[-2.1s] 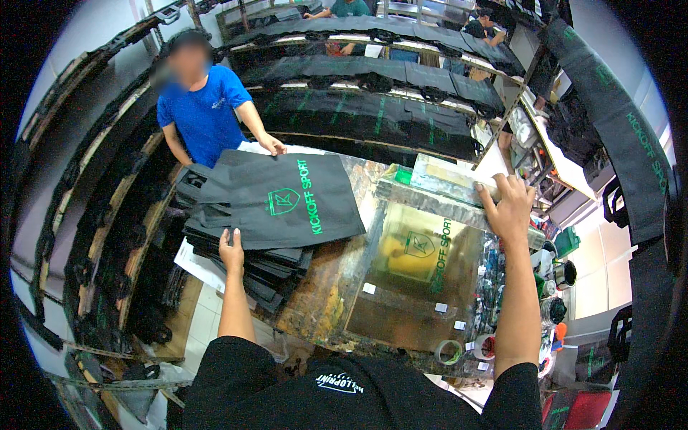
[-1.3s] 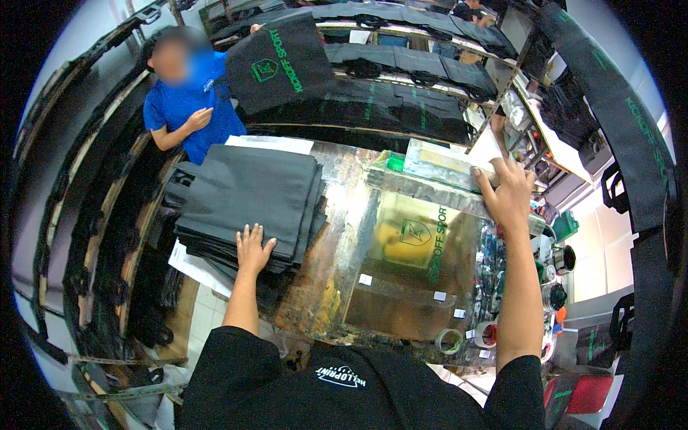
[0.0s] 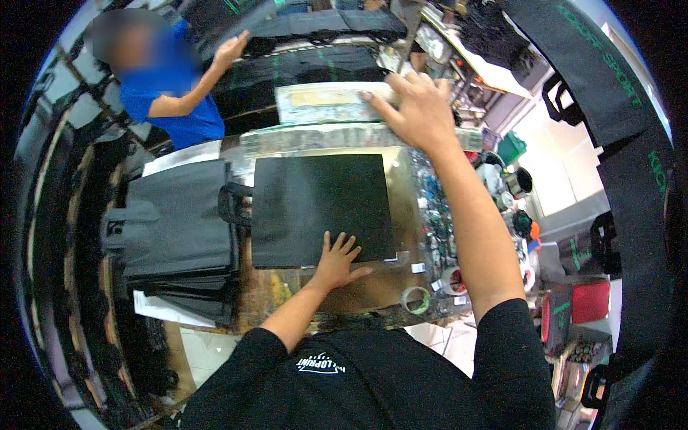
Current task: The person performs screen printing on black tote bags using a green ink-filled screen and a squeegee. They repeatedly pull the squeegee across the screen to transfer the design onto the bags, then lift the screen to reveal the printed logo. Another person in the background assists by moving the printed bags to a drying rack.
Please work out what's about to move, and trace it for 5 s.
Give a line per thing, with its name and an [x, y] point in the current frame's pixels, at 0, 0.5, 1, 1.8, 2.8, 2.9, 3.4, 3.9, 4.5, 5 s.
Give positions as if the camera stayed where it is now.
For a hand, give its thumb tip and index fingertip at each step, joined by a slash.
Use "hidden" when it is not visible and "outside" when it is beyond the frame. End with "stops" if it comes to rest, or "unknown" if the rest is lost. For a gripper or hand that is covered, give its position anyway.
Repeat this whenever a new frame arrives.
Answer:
wooden screen printing frame: [349, 138] [353, 134] [348, 134] [353, 198] stops
wooden squeegee: [339, 103] [338, 96] [338, 99] [347, 238] [359, 237] [359, 226] [346, 173] [332, 145] [349, 136] [346, 165]
black tote bag: [320, 210] [350, 203] [351, 203] hidden hidden hidden hidden hidden hidden hidden
left hand: [366, 268]/[355, 245] [396, 275]/[388, 235] [387, 283]/[372, 241] [288, 262]/[312, 261] [293, 265]/[312, 265] [293, 265]/[313, 266] [290, 278]/[305, 280] [292, 272]/[316, 293] [345, 144]/[330, 129] [337, 170]/[320, 164]
right hand: [365, 98]/[391, 89] [365, 92]/[391, 80] [368, 95]/[396, 89] [383, 246]/[377, 225] [397, 243]/[389, 223] [396, 231]/[387, 212] [372, 166]/[363, 150] [361, 145]/[356, 127] [374, 143]/[369, 134] [370, 168]/[365, 161]

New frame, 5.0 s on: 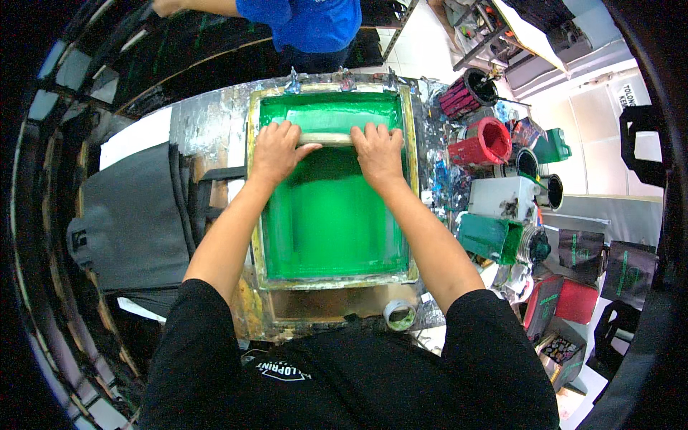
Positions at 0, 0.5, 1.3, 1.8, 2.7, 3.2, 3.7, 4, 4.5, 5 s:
wooden screen printing frame: [333, 188] [333, 188] [339, 178] [341, 188] [320, 122] [319, 137] [333, 145] [333, 136] [349, 131] [339, 127]
wooden squeegee: [328, 140] [333, 239] [330, 260] [326, 256] [283, 90] [280, 108] [296, 137] [308, 124] [310, 106] [303, 105]
black tote bag: hidden hidden hidden hidden [334, 353] [234, 357] [127, 313] hidden hidden hidden
black tote bag: [131, 218] [131, 218] [131, 218] [131, 218] [131, 218] [131, 218] [131, 218] [118, 245] [132, 225] [179, 227]
left hand: [316, 147]/[293, 139] [323, 248]/[299, 242] [281, 275]/[257, 250] [278, 277]/[247, 251] [278, 242]/[254, 229] [153, 220]/[148, 207] [138, 246]/[117, 247] [183, 262]/[161, 246] [186, 262]/[172, 250] [231, 259]/[235, 245]
right hand: [362, 143]/[356, 134] [367, 239]/[360, 230] [359, 268]/[352, 253] [365, 264]/[365, 244] [337, 94]/[418, 68] [333, 114]/[406, 80] [345, 143]/[411, 113] [359, 132]/[420, 105] [368, 120]/[430, 97] [367, 117]/[430, 93]

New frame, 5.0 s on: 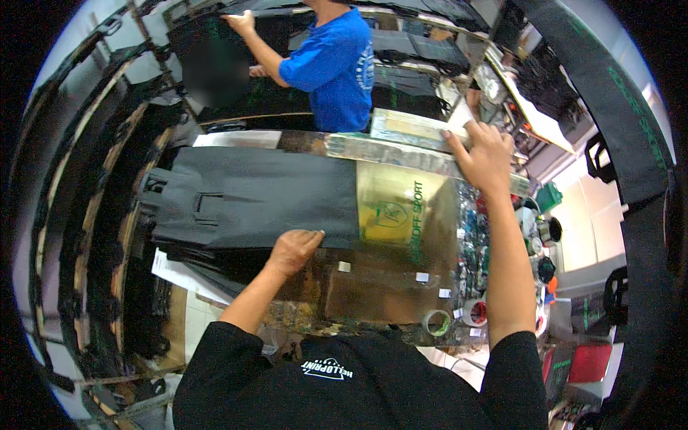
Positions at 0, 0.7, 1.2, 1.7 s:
black tote bag: [285, 201] [364, 216] [397, 223] [398, 225]
right hand: [446, 135]/[467, 134] [440, 135]/[462, 134] [441, 136]/[464, 137] [440, 151]/[461, 147]

